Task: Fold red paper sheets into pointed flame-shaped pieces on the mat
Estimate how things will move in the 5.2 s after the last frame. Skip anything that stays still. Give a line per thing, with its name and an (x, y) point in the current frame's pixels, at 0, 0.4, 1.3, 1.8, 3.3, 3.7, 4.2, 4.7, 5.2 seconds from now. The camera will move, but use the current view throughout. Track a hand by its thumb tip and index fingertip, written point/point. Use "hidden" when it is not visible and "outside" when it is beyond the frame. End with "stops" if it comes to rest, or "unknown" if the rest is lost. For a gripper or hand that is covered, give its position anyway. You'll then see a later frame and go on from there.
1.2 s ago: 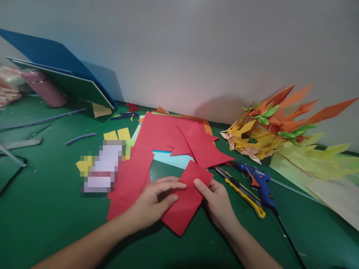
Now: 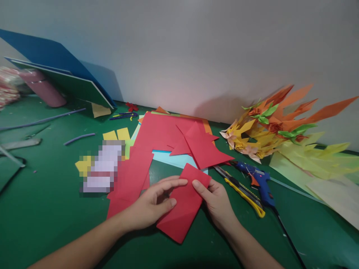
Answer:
red square paper sheet: (184, 203) (184, 203) (178, 182) (178, 182) (170, 190) stops
left hand: (178, 203)/(187, 183) (178, 202)/(187, 182) (172, 187)/(175, 165) (172, 192)/(175, 166) (162, 202)/(168, 173) (160, 201)/(168, 176) (161, 183)/(162, 183) (160, 183)/(163, 182) (159, 184)/(164, 191)
right hand: (193, 181)/(189, 178) (193, 181)/(189, 178) (185, 187)/(195, 177) (185, 188)/(197, 180) (177, 203)/(171, 203) (175, 203)/(166, 199) stops

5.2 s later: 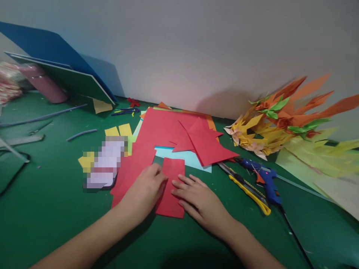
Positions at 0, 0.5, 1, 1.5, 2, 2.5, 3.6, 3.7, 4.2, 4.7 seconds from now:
red square paper sheet: (171, 188) (172, 189) (172, 189) (173, 189) (173, 189) (173, 189) (173, 188) (172, 188) (176, 195) (170, 194)
left hand: (162, 180)/(166, 187) (161, 187)/(171, 186) (174, 194)/(176, 180) (173, 197)/(179, 176) (176, 197)/(177, 173) (176, 196)/(177, 174) (171, 186)/(172, 160) (173, 187)/(173, 161) (166, 172)/(171, 176) (167, 171)/(160, 151)
right hand: (180, 201)/(169, 196) (180, 199)/(172, 197) (180, 199)/(175, 191) (187, 174)/(183, 164) (189, 187)/(182, 184) (189, 207)/(185, 218) (186, 187)/(187, 175) (184, 188)/(188, 176) (186, 184)/(175, 185) (185, 189)/(173, 190)

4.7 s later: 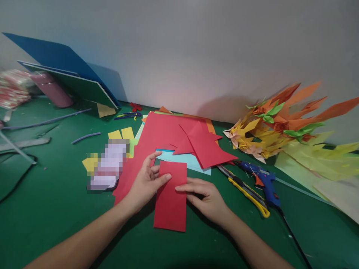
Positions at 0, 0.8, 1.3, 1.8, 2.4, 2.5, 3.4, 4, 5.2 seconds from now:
red square paper sheet: (171, 196) (181, 175) (176, 184) (175, 189) (183, 186) (183, 187) (181, 192) (182, 194) (179, 194)
left hand: (168, 173)/(161, 154) (178, 181)/(180, 179) (180, 188)/(182, 184) (176, 180)/(174, 188) (177, 184)/(179, 186) (177, 183)/(176, 185) (180, 180)/(172, 181) (180, 181)/(173, 183) (177, 179)/(170, 186)
right hand: (185, 191)/(173, 191) (189, 182)/(195, 192) (188, 183)/(195, 191) (187, 187)/(191, 187) (184, 187)/(185, 189) (184, 187)/(185, 190) (189, 182)/(192, 189) (190, 180)/(190, 187) (190, 181)/(187, 191)

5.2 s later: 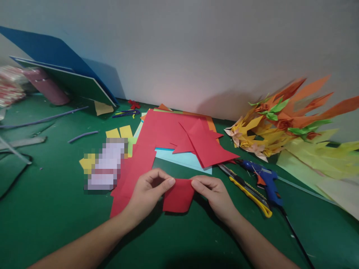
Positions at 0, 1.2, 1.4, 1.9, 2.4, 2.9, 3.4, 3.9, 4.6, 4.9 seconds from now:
red square paper sheet: (179, 195) (180, 192) (180, 192) (172, 215) (169, 198) (164, 189) (167, 194) (178, 180) (186, 187) (180, 195)
left hand: (177, 179)/(169, 186) (175, 175)/(165, 183) (175, 175)/(166, 182) (180, 191)/(180, 196) (175, 175)/(168, 182) (165, 164)/(160, 165) (169, 168)/(164, 170) (176, 184)/(164, 158) (196, 213)/(182, 177) (170, 186)/(172, 171)
right hand: (190, 181)/(187, 191) (188, 179)/(199, 195) (187, 180)/(199, 195) (177, 193)/(193, 208) (180, 191)/(184, 212) (182, 192)/(183, 182) (177, 199)/(175, 188) (193, 177)/(191, 185) (190, 195)/(188, 197) (198, 177)/(196, 176)

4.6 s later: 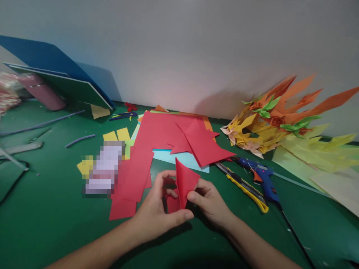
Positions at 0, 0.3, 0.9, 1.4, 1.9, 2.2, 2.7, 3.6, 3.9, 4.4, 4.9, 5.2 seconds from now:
red square paper sheet: (183, 187) (178, 195) (175, 194) (176, 195) (175, 195) (175, 196) (174, 198) stops
left hand: (193, 212)/(179, 177) (168, 186)/(169, 171) (163, 175)/(166, 161) (178, 207)/(187, 190) (177, 207)/(183, 187) (178, 209)/(178, 176) (177, 209)/(178, 177) (179, 209)/(178, 177) (179, 211)/(177, 176) (178, 211)/(177, 179) (178, 210)/(177, 179) (178, 211)/(178, 176)
right hand: (187, 195)/(186, 197) (195, 177)/(193, 176) (192, 177)/(193, 160) (192, 179)/(190, 160) (193, 176)/(189, 169) (188, 180)/(182, 183) (181, 189)/(175, 189) (180, 190)/(173, 189) stops

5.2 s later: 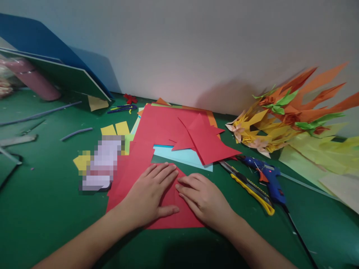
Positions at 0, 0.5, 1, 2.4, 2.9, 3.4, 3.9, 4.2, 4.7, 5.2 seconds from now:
left hand: (179, 210)/(179, 174) (177, 189)/(178, 173) (175, 188)/(173, 184) (169, 178)/(160, 162) (156, 169)/(157, 155) (172, 184)/(173, 185) (173, 187)/(178, 189) (172, 189)/(180, 189) (172, 185)/(174, 188) (167, 185)/(170, 188)
right hand: (181, 191)/(174, 189) (181, 191)/(174, 190) (186, 186)/(178, 189) (187, 183)/(175, 166) (188, 183)/(177, 167) (180, 184)/(175, 184) (182, 192)/(174, 185) stops

